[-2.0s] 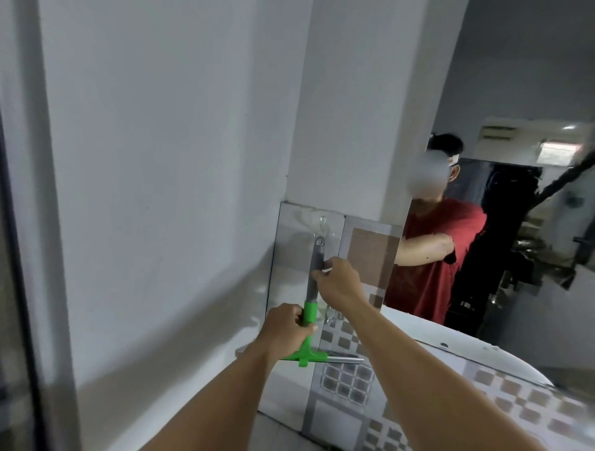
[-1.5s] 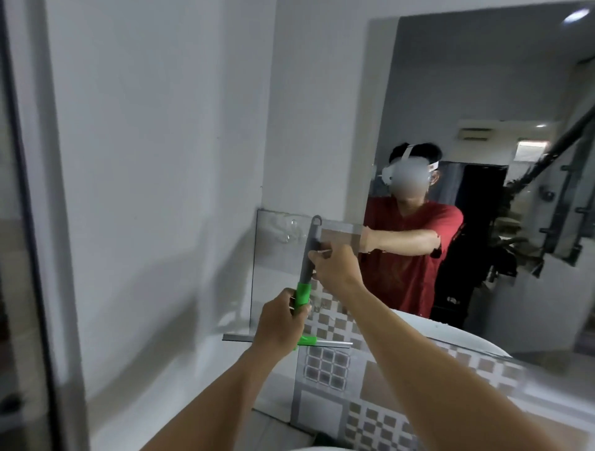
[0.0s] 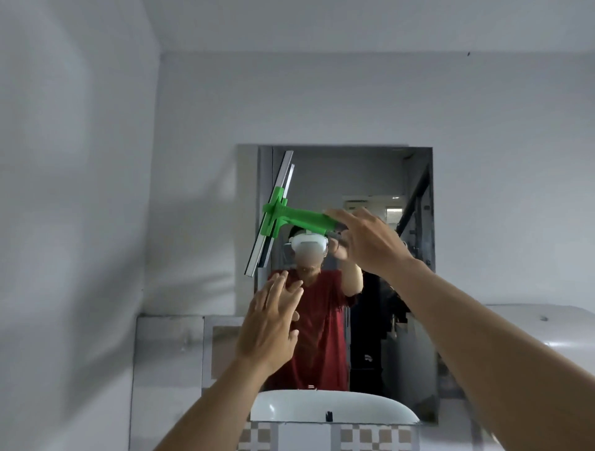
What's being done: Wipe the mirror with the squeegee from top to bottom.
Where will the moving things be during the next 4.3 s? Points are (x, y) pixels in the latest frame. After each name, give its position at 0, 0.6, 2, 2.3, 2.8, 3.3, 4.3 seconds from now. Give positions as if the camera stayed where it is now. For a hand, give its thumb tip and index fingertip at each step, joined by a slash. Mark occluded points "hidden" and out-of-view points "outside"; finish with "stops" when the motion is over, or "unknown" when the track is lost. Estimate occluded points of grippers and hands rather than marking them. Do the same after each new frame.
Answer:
green and grey squeegee: (318, 223) (303, 208) (405, 223) (393, 259) (325, 270) (310, 272) (407, 317)
left hand: (299, 330)/(299, 281) (290, 330)/(305, 285) (295, 339)/(303, 287) (287, 349)/(294, 304) (283, 359)/(287, 312) (285, 359)/(283, 321) (287, 250)/(293, 217)
right hand: (345, 232)/(326, 209) (336, 211)/(302, 189) (423, 258)/(411, 211) (395, 289)/(402, 242) (318, 300)/(339, 261) (337, 309)/(316, 265) (426, 366)/(416, 309)

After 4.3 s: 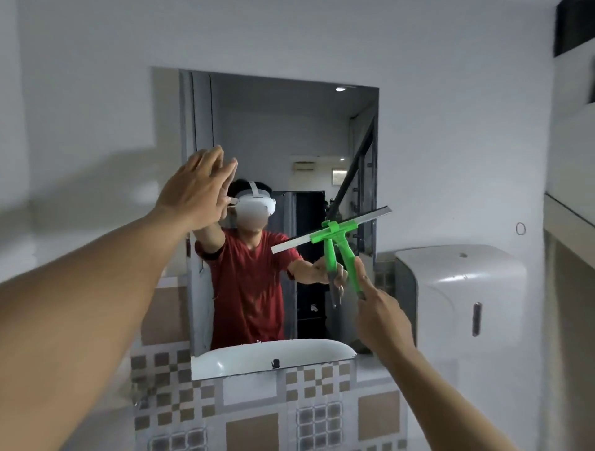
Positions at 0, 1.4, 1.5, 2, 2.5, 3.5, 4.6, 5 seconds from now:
green and grey squeegee: (350, 261) (267, 302) (278, 297) (352, 296) (327, 354) (233, 373) (343, 373) (336, 391)
left hand: (223, 199)/(228, 162) (223, 198)/(230, 161) (223, 198)/(229, 160) (233, 240)/(236, 197) (225, 242)/(233, 200) (224, 249)/(228, 209) (262, 309)/(267, 270) (262, 308)/(267, 270)
right hand: (365, 306)/(358, 254) (301, 329)/(268, 290) (318, 313)/(282, 284) (380, 336)/(363, 287) (317, 408)/(338, 349) (262, 408)/(238, 362) (371, 411)/(354, 365) (350, 447)/(347, 384)

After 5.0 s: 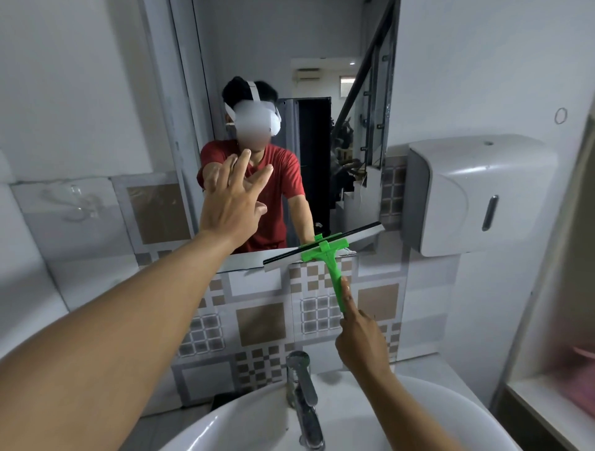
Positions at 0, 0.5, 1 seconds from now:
green and grey squeegee: (337, 282) (342, 303) (374, 320)
left hand: (262, 206)/(264, 165) (260, 226)/(269, 186) (274, 229)/(276, 185)
right hand: (349, 326)/(348, 275) (350, 348)/(354, 297) (396, 384)/(390, 312)

